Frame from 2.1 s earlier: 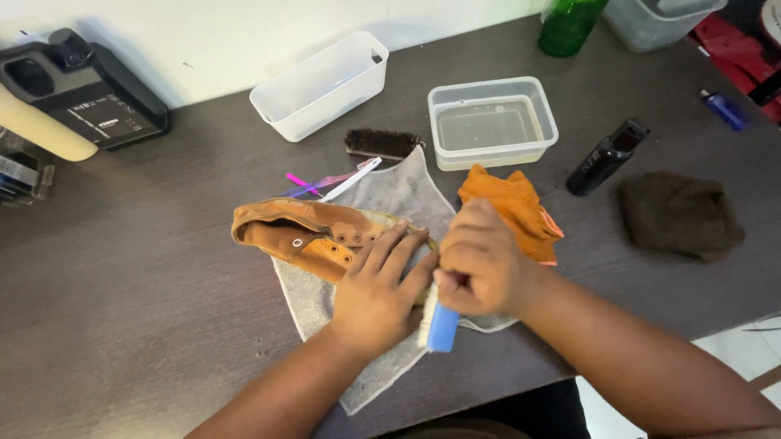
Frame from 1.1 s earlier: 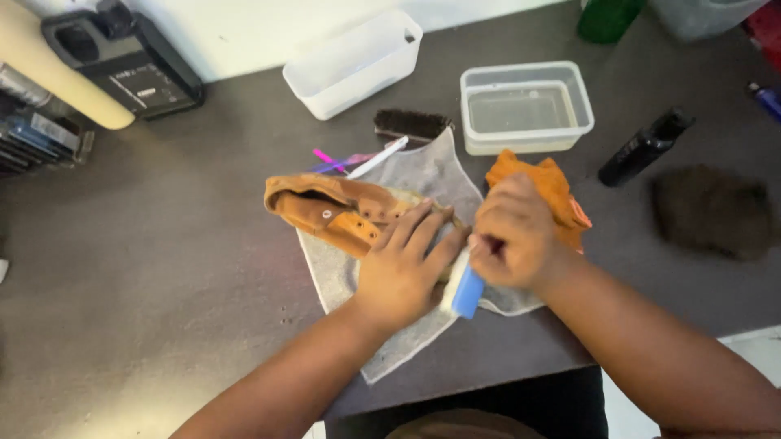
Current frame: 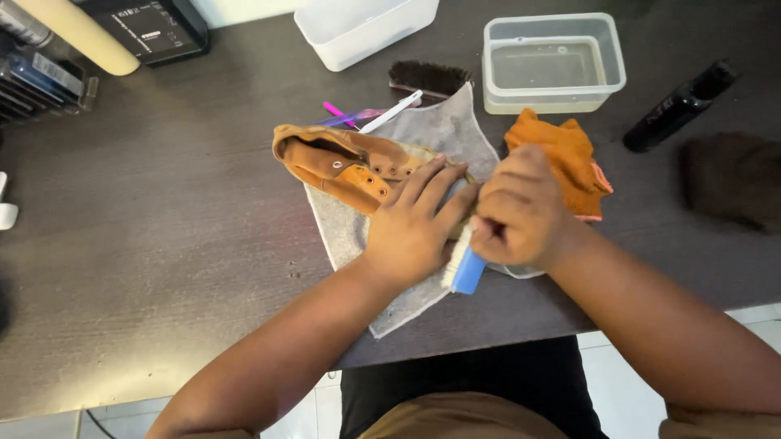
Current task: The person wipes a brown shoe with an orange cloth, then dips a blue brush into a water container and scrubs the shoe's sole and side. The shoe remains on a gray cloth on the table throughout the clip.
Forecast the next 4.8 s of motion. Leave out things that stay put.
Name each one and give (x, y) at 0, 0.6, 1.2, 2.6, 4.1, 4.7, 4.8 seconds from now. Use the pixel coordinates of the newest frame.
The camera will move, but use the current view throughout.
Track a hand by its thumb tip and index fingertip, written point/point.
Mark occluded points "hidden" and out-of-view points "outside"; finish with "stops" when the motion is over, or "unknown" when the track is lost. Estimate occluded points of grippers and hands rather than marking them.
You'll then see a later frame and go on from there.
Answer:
blue scrub brush with white bristles: (466, 262) (490, 216) (491, 214) (502, 202) (494, 203) (494, 206) (498, 200)
left hand: (468, 218)/(477, 183) (469, 238)/(480, 184) (472, 226)/(480, 181) (469, 239)/(480, 180) (465, 250)/(476, 183) stops
right hand: (469, 215)/(487, 220) (506, 160)/(519, 175) (505, 160)/(514, 178) (513, 150)/(523, 166) (517, 149)/(518, 162) (514, 155)/(515, 165) (524, 148)/(531, 163)

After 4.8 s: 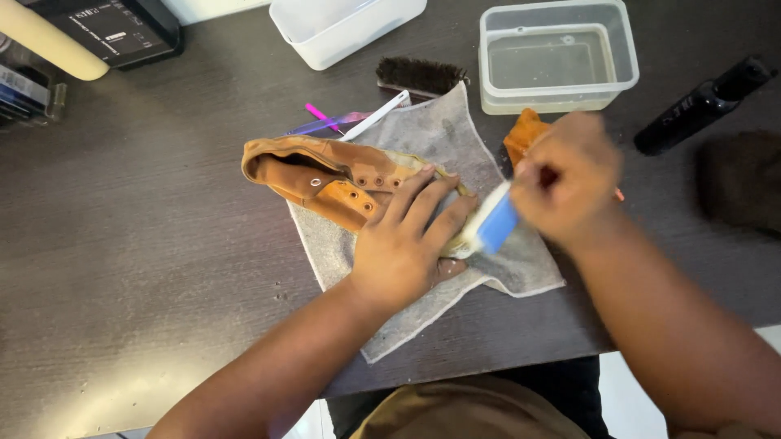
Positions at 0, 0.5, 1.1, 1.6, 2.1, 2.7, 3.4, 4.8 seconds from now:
blue scrub brush with white bristles: (495, 219) (457, 281) (526, 214) (505, 219) (497, 222) (496, 221) (490, 230) (488, 231)
left hand: (467, 268)/(473, 200) (444, 223)/(464, 196) (455, 266)/(471, 199) (456, 266)/(471, 200) (460, 265)/(473, 201) (462, 253)/(476, 195) stops
right hand: (524, 163)/(532, 179) (463, 224)/(484, 232) (550, 152)/(557, 177) (530, 163)/(540, 182) (520, 169)/(538, 187) (519, 163)/(534, 187) (508, 171)/(527, 194) (504, 173)/(524, 197)

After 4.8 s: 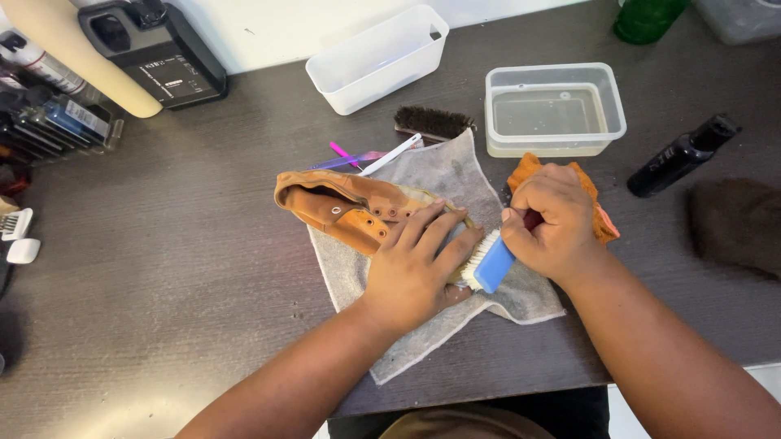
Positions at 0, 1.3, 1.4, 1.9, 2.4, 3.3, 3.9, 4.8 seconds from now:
blue scrub brush with white bristles: (492, 260) (468, 296) (472, 294) (504, 235) (461, 302) (506, 240) (477, 289) (483, 267)
left hand: (466, 283)/(478, 230) (462, 254)/(473, 229) (461, 259)/(474, 227) (468, 282)/(476, 231) (465, 254)/(467, 230) (470, 287)/(477, 232) (464, 256)/(473, 230) (465, 284)/(475, 230)
right hand: (506, 208)/(524, 230) (468, 238)/(487, 252) (472, 236)/(490, 250) (528, 186)/(548, 201) (461, 250)/(482, 259) (527, 196)/(543, 206) (478, 242)/(496, 250) (502, 211)/(515, 225)

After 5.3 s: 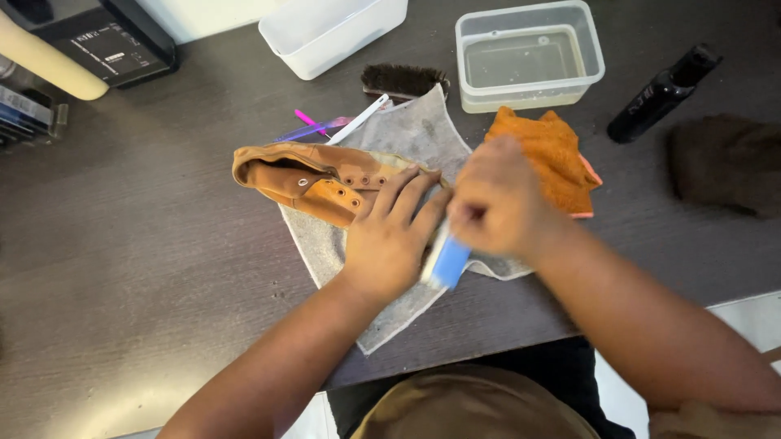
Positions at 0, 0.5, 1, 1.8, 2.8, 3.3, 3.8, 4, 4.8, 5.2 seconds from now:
blue scrub brush with white bristles: (448, 257) (483, 198) (441, 272) (454, 259) (436, 271) (477, 199) (442, 261) (475, 211) (463, 216) (447, 242)
left hand: (442, 219)/(448, 189) (445, 246)/(451, 191) (438, 220)/(445, 186) (442, 222)/(445, 183) (439, 219)/(441, 188) (450, 240)/(446, 185) (438, 219)/(442, 186) (449, 247)/(446, 189) (449, 246)/(442, 187) (442, 224)/(443, 185)
right hand: (450, 200)/(467, 212) (508, 144)/(527, 158) (440, 224)/(461, 230) (453, 204)/(467, 219) (435, 210)/(455, 223) (494, 146)/(508, 153) (455, 197)/(460, 214) (490, 158)/(504, 166) (483, 158)/(494, 174) (458, 179)/(471, 195)

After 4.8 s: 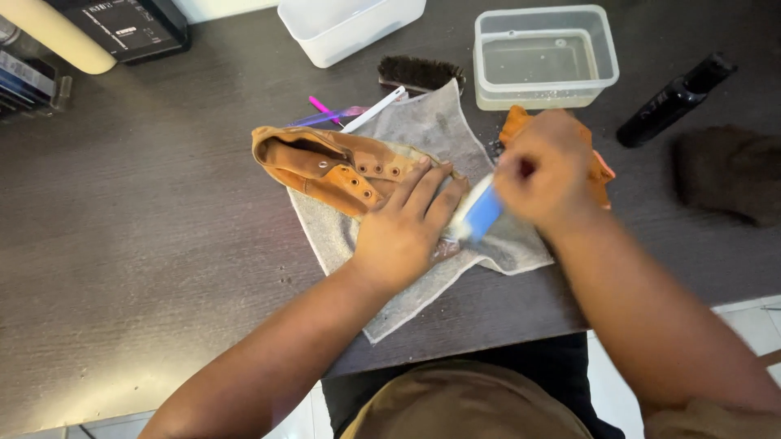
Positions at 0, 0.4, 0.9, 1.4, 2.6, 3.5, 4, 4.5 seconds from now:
blue scrub brush with white bristles: (480, 210) (464, 234) (462, 244) (490, 199) (455, 251) (491, 199) (450, 260) (476, 225)
left hand: (462, 240)/(460, 180) (458, 217)/(462, 178) (457, 213)/(461, 179) (467, 240)/(469, 178) (451, 208)/(463, 178) (462, 242)/(467, 179) (452, 207)/(460, 182) (468, 232)/(463, 183)
right hand: (503, 153)/(514, 169) (479, 172)/(490, 189) (473, 185)/(483, 199) (510, 149)/(524, 160) (463, 196)/(479, 203) (518, 149)/(530, 163) (465, 206)/(476, 215) (500, 170)/(502, 174)

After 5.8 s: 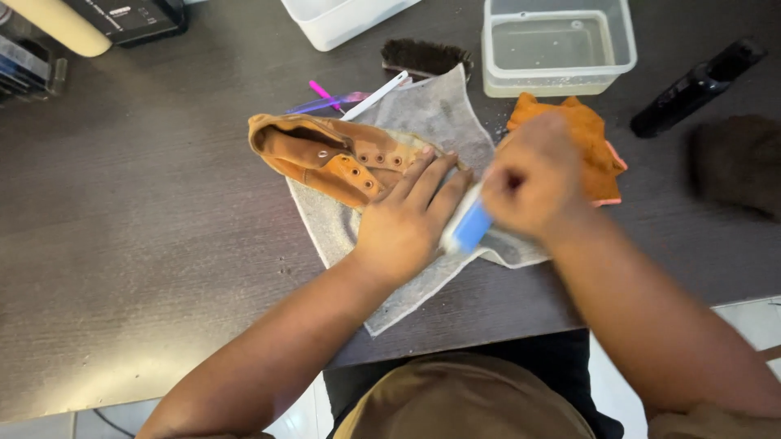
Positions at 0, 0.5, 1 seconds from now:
blue scrub brush with white bristles: (470, 222) (466, 236) (493, 190)
left hand: (459, 205)/(467, 169) (456, 205)/(467, 170) (474, 224)/(465, 171)
right hand: (492, 154)/(499, 171) (481, 176)/(490, 186) (525, 143)/(539, 151)

